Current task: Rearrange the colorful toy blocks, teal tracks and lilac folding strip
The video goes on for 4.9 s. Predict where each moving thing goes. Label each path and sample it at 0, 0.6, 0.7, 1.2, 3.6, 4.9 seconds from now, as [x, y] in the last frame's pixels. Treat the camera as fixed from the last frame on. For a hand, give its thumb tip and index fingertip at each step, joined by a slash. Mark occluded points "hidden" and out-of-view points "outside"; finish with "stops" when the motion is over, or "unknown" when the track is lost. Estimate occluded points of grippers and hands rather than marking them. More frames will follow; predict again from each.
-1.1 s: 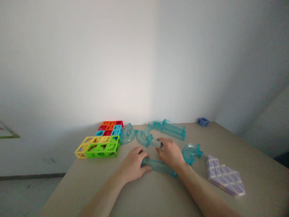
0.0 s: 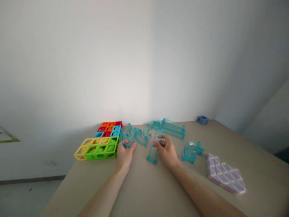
teal straight track: [155, 148] [148, 139] [149, 139] [135, 142] [135, 138] [135, 138]
teal curved track: [191, 151] [191, 151] [191, 151] [191, 151] [150, 139] [144, 133]
teal straight track: [173, 131] [173, 131] [173, 131] [173, 131] [173, 131] [168, 138]
teal straight track: [173, 130] [173, 130] [173, 130] [173, 130] [173, 130] [170, 136]
left hand: [135, 142]/[129, 141] [147, 152]/[143, 139] [148, 154]/[146, 139] [133, 141]/[131, 132] [138, 143]/[138, 140] [137, 145]/[136, 147]
right hand: [155, 140]/[158, 138] [152, 137]/[153, 135] [153, 136]/[154, 134] [151, 147]/[146, 140] [148, 139]/[150, 137] [174, 137]/[171, 138]

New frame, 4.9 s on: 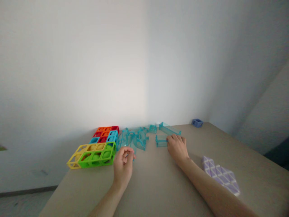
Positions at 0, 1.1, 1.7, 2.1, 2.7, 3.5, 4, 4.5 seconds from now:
teal straight track: [164, 142] [139, 158] [141, 159] [143, 160] [148, 151] [146, 155] [146, 153] [143, 154]
teal straight track: [166, 140] [155, 156] [151, 160] [152, 158] [154, 149] [160, 148] [152, 155] [152, 155]
left hand: [134, 150]/[132, 152] [139, 152]/[139, 147] [142, 153]/[142, 148] [145, 155]/[143, 148] [151, 165]/[148, 164] [148, 169]/[146, 169] [144, 168]/[145, 158] [142, 161]/[139, 152]
right hand: [170, 141]/[168, 141] [155, 150]/[152, 151] [150, 155]/[148, 156] [151, 151]/[148, 152] [157, 143]/[154, 145] [161, 142]/[163, 138] [160, 150]/[159, 147] [172, 141]/[175, 137]

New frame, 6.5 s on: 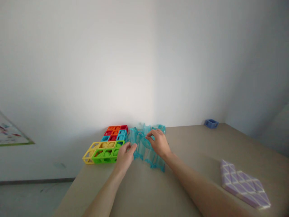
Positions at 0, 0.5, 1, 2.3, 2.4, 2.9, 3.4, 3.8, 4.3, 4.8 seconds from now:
lilac folding strip: [243, 186] [243, 186] [243, 186] [158, 165] [158, 165] [158, 155] [156, 154] [158, 153] [157, 151] [155, 152]
left hand: [137, 143]/[130, 151] [138, 143]/[138, 148] [146, 157]/[147, 160] [155, 160]/[151, 155] [156, 161]/[151, 155] [163, 165]/[156, 154] [155, 157]/[152, 151] [158, 160]/[156, 151] [156, 159]/[153, 150] [155, 155]/[153, 153]
right hand: [148, 136]/[148, 137] [151, 139]/[148, 131] [200, 159]/[202, 147] [166, 159]/[165, 167] [166, 160]/[165, 168] [165, 160]/[165, 168] [163, 164]/[167, 169] [167, 157]/[170, 164] [162, 162]/[163, 165] [161, 178]/[159, 172]

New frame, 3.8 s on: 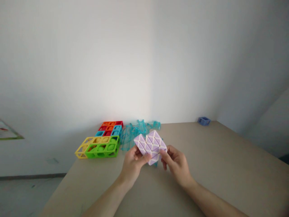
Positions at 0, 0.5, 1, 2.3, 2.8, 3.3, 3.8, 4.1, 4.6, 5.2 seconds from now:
lilac folding strip: [151, 146] [150, 145] [148, 145] [154, 149] [153, 154] [145, 150] [149, 167] [149, 151] [150, 151] [152, 150]
left hand: [151, 154]/[149, 146] [149, 152]/[146, 144] [148, 149]/[147, 148] [150, 152]/[146, 152] [144, 147]/[149, 153] [139, 145]/[149, 156] [151, 161]/[153, 182] [148, 150]/[155, 158] [146, 148]/[152, 159] [150, 151]/[152, 161]
right hand: [160, 150]/[162, 158] [155, 156]/[156, 158] [153, 170]/[152, 165] [152, 163]/[154, 172] [154, 161]/[154, 161] [159, 157]/[160, 156] [162, 154]/[158, 149] [163, 147]/[161, 145] [162, 150]/[161, 143] [163, 147]/[161, 145]

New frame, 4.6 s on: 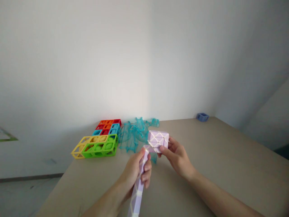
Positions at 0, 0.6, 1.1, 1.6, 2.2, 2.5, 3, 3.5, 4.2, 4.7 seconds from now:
lilac folding strip: [149, 149] [149, 148] [151, 150] [150, 149] [150, 156] [152, 169] [147, 149] [152, 160] [149, 160] [149, 160]
left hand: [145, 146]/[151, 157] [148, 149]/[151, 159] [152, 151]/[152, 159] [147, 148]/[152, 161] [146, 152]/[152, 166] [152, 160]/[153, 183] [148, 150]/[151, 156] [151, 153]/[149, 165] [148, 149]/[152, 171] [148, 149]/[156, 164]
right hand: [161, 147]/[159, 141] [161, 144]/[160, 142] [155, 147]/[155, 148] [157, 150]/[157, 149] [162, 155]/[160, 146] [170, 160]/[165, 148] [172, 136]/[158, 141] [155, 153]/[155, 152] [156, 157]/[156, 152] [159, 157]/[156, 148]

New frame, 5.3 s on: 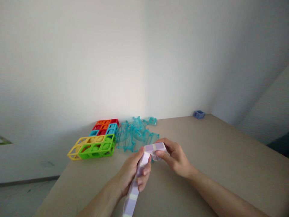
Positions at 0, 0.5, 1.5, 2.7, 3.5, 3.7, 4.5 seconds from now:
lilac folding strip: [145, 159] [145, 170] [153, 164] [196, 174] [197, 164] [197, 162] [194, 163]
left hand: [144, 147]/[152, 161] [148, 153]/[155, 172] [148, 151]/[148, 156] [147, 163]/[149, 156] [143, 149]/[147, 148] [144, 150]/[149, 151] [145, 149]/[150, 150]
right hand: [157, 152]/[155, 148] [160, 150]/[156, 138] [154, 146]/[146, 163] [157, 154]/[167, 174] [157, 155]/[153, 143] [158, 153]/[149, 146] [158, 150]/[153, 145]

